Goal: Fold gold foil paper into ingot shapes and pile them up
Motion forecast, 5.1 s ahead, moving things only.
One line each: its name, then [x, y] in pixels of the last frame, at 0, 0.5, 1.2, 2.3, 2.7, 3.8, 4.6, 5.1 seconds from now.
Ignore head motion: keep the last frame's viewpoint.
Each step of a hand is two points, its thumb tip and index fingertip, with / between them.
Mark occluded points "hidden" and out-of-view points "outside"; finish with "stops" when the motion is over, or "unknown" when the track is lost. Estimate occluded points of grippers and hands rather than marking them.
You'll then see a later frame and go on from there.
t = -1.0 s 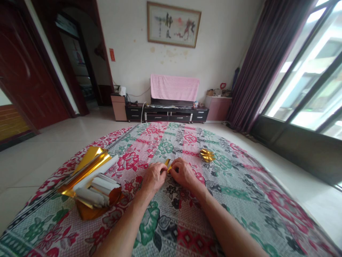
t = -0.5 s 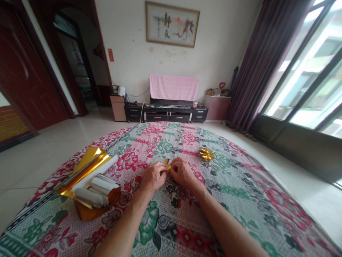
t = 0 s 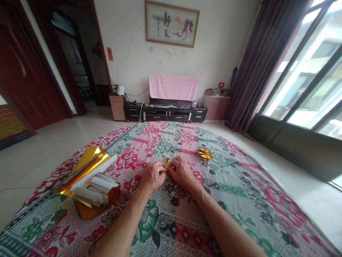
left hand: [164, 172]/[168, 173] [164, 172]/[168, 173] [165, 170]/[167, 171] [160, 167]/[165, 170] [161, 168]/[165, 170] [162, 166]/[164, 168] [163, 162]/[166, 164] [164, 163]/[168, 165]

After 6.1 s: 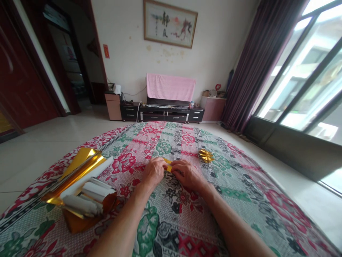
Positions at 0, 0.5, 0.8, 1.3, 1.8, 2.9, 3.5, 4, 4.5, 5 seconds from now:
right hand: [175, 171]/[171, 173] [173, 170]/[171, 172] [174, 169]/[172, 171] [177, 172]/[171, 171] [174, 169]/[171, 171] [176, 172]/[172, 172] [179, 172]/[173, 173] [181, 172]/[173, 174] stops

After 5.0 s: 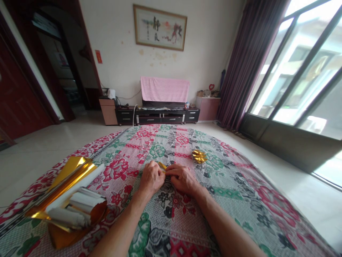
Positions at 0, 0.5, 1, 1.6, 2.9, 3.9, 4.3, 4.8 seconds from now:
left hand: [158, 171]/[159, 175] [159, 172]/[160, 174] [158, 173]/[161, 173] [157, 173]/[162, 169] [152, 170]/[155, 169] [162, 173]/[165, 172] [161, 171]/[164, 162] [159, 172]/[163, 172]

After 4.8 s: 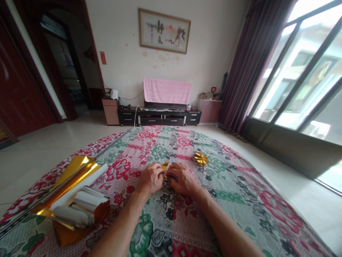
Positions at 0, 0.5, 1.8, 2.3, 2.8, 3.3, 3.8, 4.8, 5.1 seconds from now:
right hand: [173, 181]/[166, 177] [172, 179]/[166, 177] [168, 172]/[167, 177] stops

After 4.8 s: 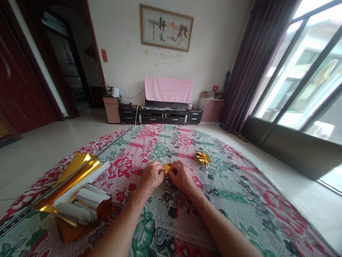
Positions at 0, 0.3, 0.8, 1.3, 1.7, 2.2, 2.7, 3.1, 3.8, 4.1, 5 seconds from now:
right hand: [171, 171]/[170, 174] [171, 172]/[169, 174] [172, 173]/[169, 174] [173, 173]/[170, 174] [171, 173]/[168, 175] [172, 176]/[164, 176] [175, 177]/[167, 176] [181, 171]/[174, 165] [175, 170]/[172, 166] [174, 170]/[172, 168] [176, 176]/[169, 171]

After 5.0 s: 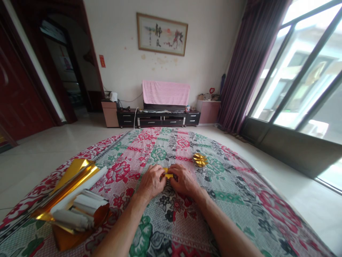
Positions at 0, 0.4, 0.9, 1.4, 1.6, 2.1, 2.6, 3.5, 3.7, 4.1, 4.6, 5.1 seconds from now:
left hand: [165, 176]/[167, 174] [163, 175]/[167, 173] [162, 174]/[166, 174] [163, 176]/[167, 176] [165, 178]/[168, 177] [165, 179]/[168, 171] [165, 179]/[168, 173] [161, 167]/[161, 162] [164, 169]/[164, 166] [163, 168]/[165, 170] [162, 166]/[163, 169] [164, 168]/[165, 170]
right hand: [173, 179]/[167, 174] [174, 179]/[167, 175] [172, 180]/[168, 175] [174, 181]/[167, 176] [175, 180]/[167, 175] [176, 178]/[169, 172] [176, 178]/[169, 170] [172, 170]/[168, 170] [171, 169]/[166, 168] [171, 167]/[171, 160] [172, 169]/[171, 160] [168, 170]/[169, 160]

